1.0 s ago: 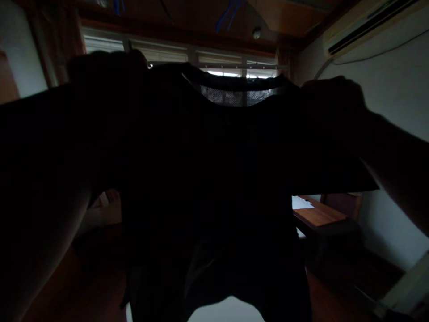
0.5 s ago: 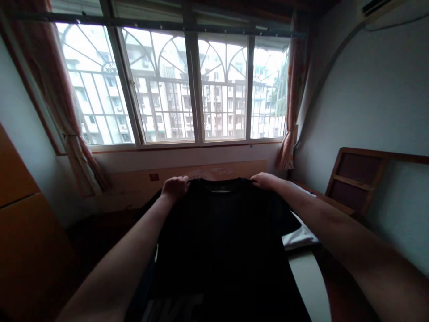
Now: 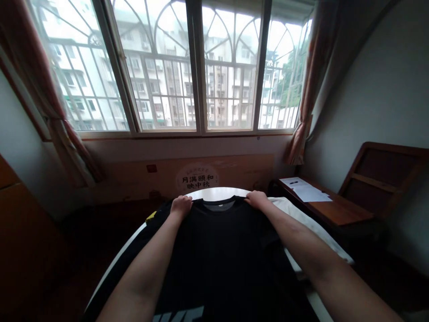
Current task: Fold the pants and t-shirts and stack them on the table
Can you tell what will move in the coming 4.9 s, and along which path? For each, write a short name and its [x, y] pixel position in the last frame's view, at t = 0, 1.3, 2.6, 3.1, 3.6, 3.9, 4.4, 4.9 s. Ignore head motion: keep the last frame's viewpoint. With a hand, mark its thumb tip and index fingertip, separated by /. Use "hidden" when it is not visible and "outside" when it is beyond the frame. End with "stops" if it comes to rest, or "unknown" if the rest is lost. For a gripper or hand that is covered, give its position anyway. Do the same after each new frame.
black Nike t-shirt: [220, 264] [219, 271] outside outside outside [212, 316] [218, 291] [222, 275]
left hand: [192, 202]/[190, 203] [209, 208]/[202, 200] outside outside outside [149, 265]/[154, 265] unknown
right hand: [245, 200]/[249, 200] [231, 219]/[224, 207] outside outside outside [208, 216]/[203, 211] [198, 231]/[196, 223] [205, 229]/[199, 224]

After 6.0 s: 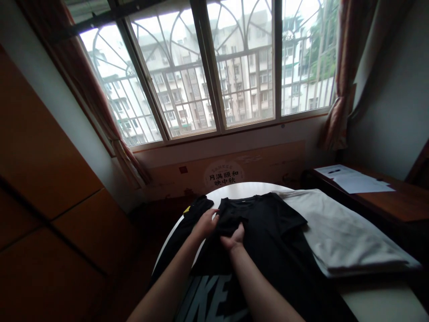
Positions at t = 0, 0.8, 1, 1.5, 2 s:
left hand: [220, 216]/[221, 212] [195, 195]/[196, 200] [188, 200]/[189, 203] [197, 208]/[196, 203] [183, 211]/[180, 210]

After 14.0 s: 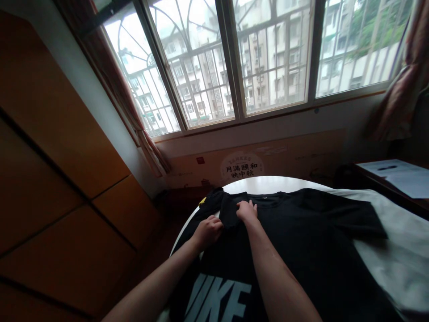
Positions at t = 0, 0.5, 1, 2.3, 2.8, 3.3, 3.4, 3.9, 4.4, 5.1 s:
black Nike t-shirt: [285, 258] [284, 259] [285, 254] hidden hidden [263, 253] stops
left hand: [220, 229]/[222, 231] [225, 220]/[231, 215] [239, 219]/[234, 208] [244, 206]/[236, 197] [241, 203]/[236, 194] [322, 217]/[316, 208] [335, 223]/[323, 210] [333, 226]/[318, 209] [335, 227]/[327, 210] [334, 224]/[327, 214]
right hand: [239, 212]/[235, 206] [242, 207]/[238, 198] [255, 192]/[251, 187] unknown

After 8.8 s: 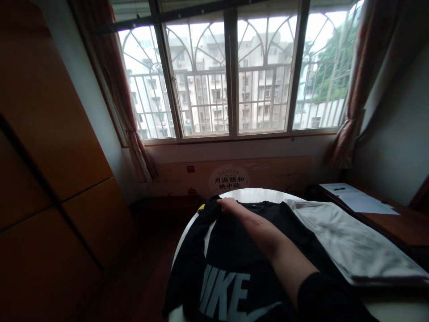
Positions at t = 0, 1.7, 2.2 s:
black Nike t-shirt: [258, 259] [261, 288] [266, 305]
right hand: [221, 210]/[220, 206] outside outside

